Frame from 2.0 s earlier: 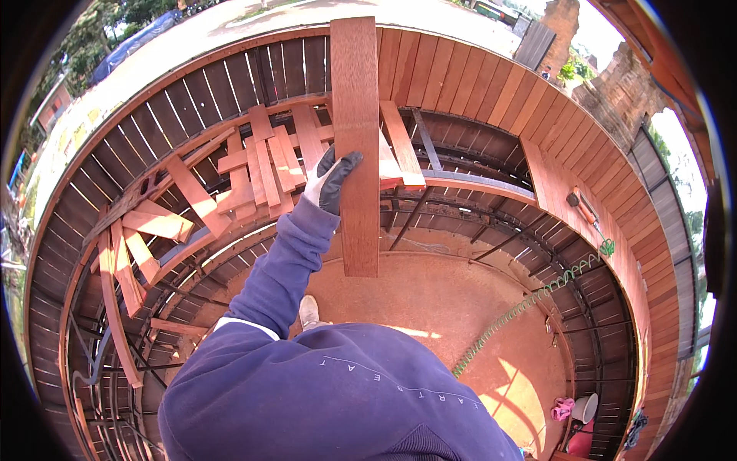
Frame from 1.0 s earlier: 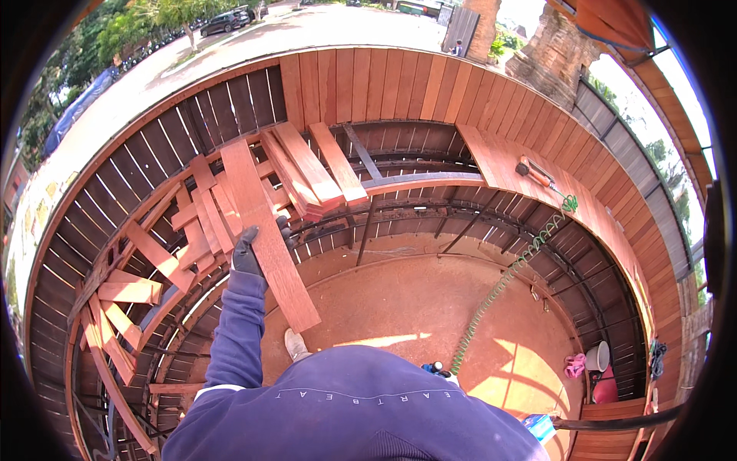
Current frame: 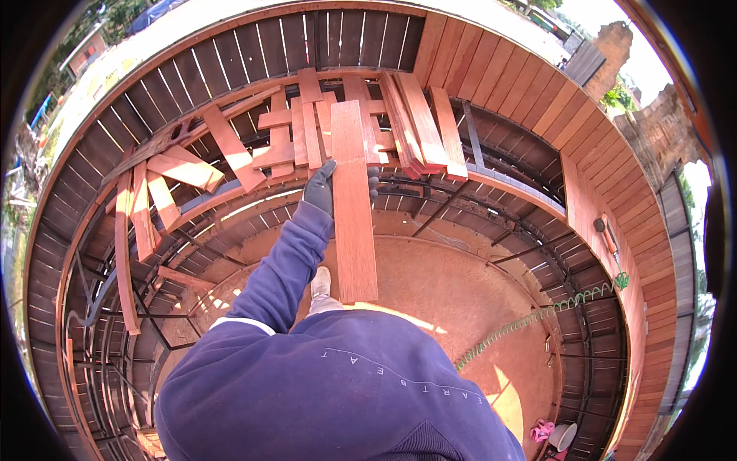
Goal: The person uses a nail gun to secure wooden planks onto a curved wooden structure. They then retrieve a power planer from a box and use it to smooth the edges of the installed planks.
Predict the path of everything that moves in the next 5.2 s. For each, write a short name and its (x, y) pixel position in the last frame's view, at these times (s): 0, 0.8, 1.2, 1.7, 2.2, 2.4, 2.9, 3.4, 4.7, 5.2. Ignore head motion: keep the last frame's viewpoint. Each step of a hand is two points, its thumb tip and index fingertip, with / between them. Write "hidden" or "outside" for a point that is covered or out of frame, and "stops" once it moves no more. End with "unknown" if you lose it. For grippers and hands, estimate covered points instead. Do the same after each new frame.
long reddish wooden plank: (354, 201) (328, 179) (325, 171) (352, 164) (435, 90) (449, 104) (456, 129) (464, 153) (462, 225) (464, 234)
blue and grey power planer: hidden hidden hidden (451, 352) (503, 275) (464, 288) (457, 285) (464, 281) (484, 277) (510, 254)
left hand: (332, 158)/(364, 161) (318, 138)/(352, 148) (314, 135)/(349, 142) (343, 135)/(345, 136) (441, 43)/(435, 51) (458, 58)/(455, 67) (469, 90)/(458, 95) (474, 118)/(469, 123) (459, 216)/(459, 217) (459, 230)/(460, 226)
right hand: (447, 368)/(452, 367) (442, 371)/(447, 369) (438, 371)/(443, 369) (454, 352)/(464, 349) (546, 300)/(552, 274) (506, 302)/(511, 275) (498, 297)/(498, 270) (502, 296)/(503, 270) (519, 295)/(522, 270) (542, 277)/(540, 249)

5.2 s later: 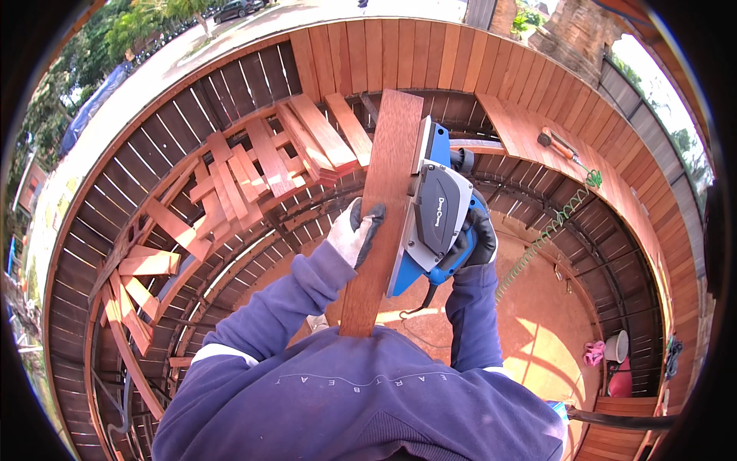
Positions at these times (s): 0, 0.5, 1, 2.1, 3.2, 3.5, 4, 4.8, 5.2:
long reddish wooden plank: (383, 213) (385, 217) (387, 221) (344, 130) (354, 136) (360, 150) (373, 174) (381, 205) (387, 208)
blue and grey power planer: (439, 210) (445, 176) (449, 154) (451, 247) (407, 257) (411, 256) (418, 251) (426, 242) (438, 210)
left hand: (375, 212)/(378, 207) (377, 221)/(380, 213) (375, 228)/(377, 215) (335, 104)/(337, 108) (347, 102)/(346, 111) (356, 116)/(354, 125) (370, 145)/(369, 153) (373, 196)/(375, 195) (378, 206)/(382, 201)
right hand: (481, 215)/(468, 190) (487, 183)/(476, 161) (490, 160)/(478, 141) (500, 248)/(498, 228) (446, 248)/(434, 227) (449, 250)/(439, 228) (460, 250)/(446, 228) (469, 240)/(458, 217) (483, 210)/(469, 186)

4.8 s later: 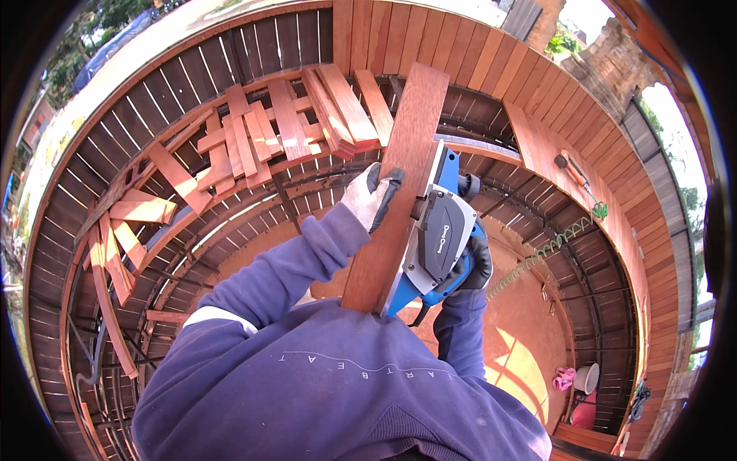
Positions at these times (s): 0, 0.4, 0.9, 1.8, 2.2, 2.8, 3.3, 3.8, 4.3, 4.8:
long reddish wooden plank: (400, 188) (405, 192) (390, 185) (338, 111) (352, 115) (359, 114) (375, 128) (386, 171) (385, 182) (298, 186)
blue and grey power planer: (438, 234) (456, 204) (483, 160) (450, 227) (412, 240) (414, 246) (416, 241) (422, 238) (429, 223) (450, 271)
left hand: (394, 177)/(395, 176) (398, 187)/(401, 183) (384, 172)/(386, 172) (332, 78)/(337, 86) (352, 78)/(352, 87) (359, 79)/(359, 89) (382, 95)/(376, 104) (387, 151)/(385, 155) (380, 166)/(384, 167) (287, 147)/(305, 155)
right hand: (481, 241)/(473, 216) (500, 214)/(490, 187) (533, 178)/(524, 156) (500, 238)/(499, 215) (461, 244)/(454, 216) (449, 250)/(449, 221) (453, 245)/(448, 216) (463, 248)/(451, 216) (479, 234)/(471, 206) (465, 255)/(472, 247)

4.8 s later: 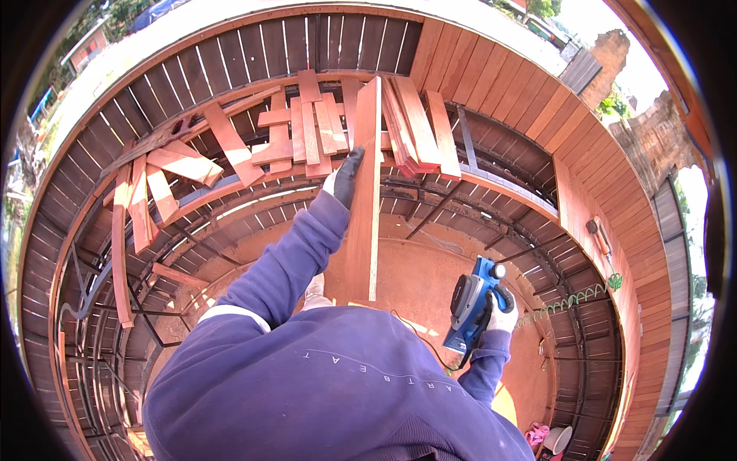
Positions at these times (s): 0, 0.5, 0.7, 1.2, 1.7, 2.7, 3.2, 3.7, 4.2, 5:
long reddish wooden plank: (364, 190) (325, 195) (327, 204) (329, 191) (328, 190) (324, 180) stops
blue and grey power planer: (473, 305) (457, 357) (460, 363) (466, 339) (466, 308) (366, 279) (351, 227) (329, 168) (339, 154) (351, 256)
left hand: (359, 149)/(371, 161) (313, 169)/(334, 186) (318, 182)/(335, 200) (320, 170)/(339, 187) (335, 193)/(358, 210) (274, 243)/(277, 251) (264, 276)/(266, 284) (254, 289)/(258, 295) (249, 292)/(251, 298) (263, 286)/(262, 294)
right hand: (490, 294)/(498, 288) (461, 357)/(467, 352) (451, 370)/(457, 365) (466, 349)/(473, 343) (477, 303)/(487, 286) (393, 280)/(401, 249) (371, 220)/(378, 196) (339, 139)/(344, 128) (349, 124)/(362, 110) (375, 256)/(383, 228)

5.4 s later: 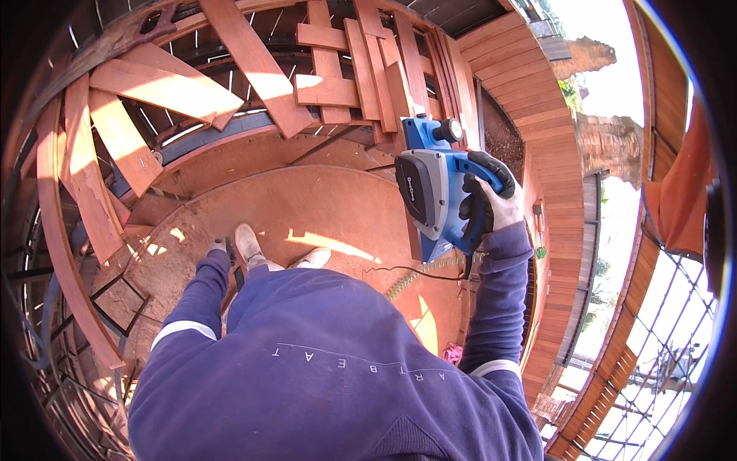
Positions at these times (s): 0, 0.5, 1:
blue and grey power planer: (439, 190) (487, 257) (458, 306)
left hand: (224, 235)/(228, 243) (225, 238)/(227, 248) (225, 214)/(223, 223)
right hand: (474, 178)/(475, 159) (517, 276)/(525, 249) (485, 332)/(489, 305)

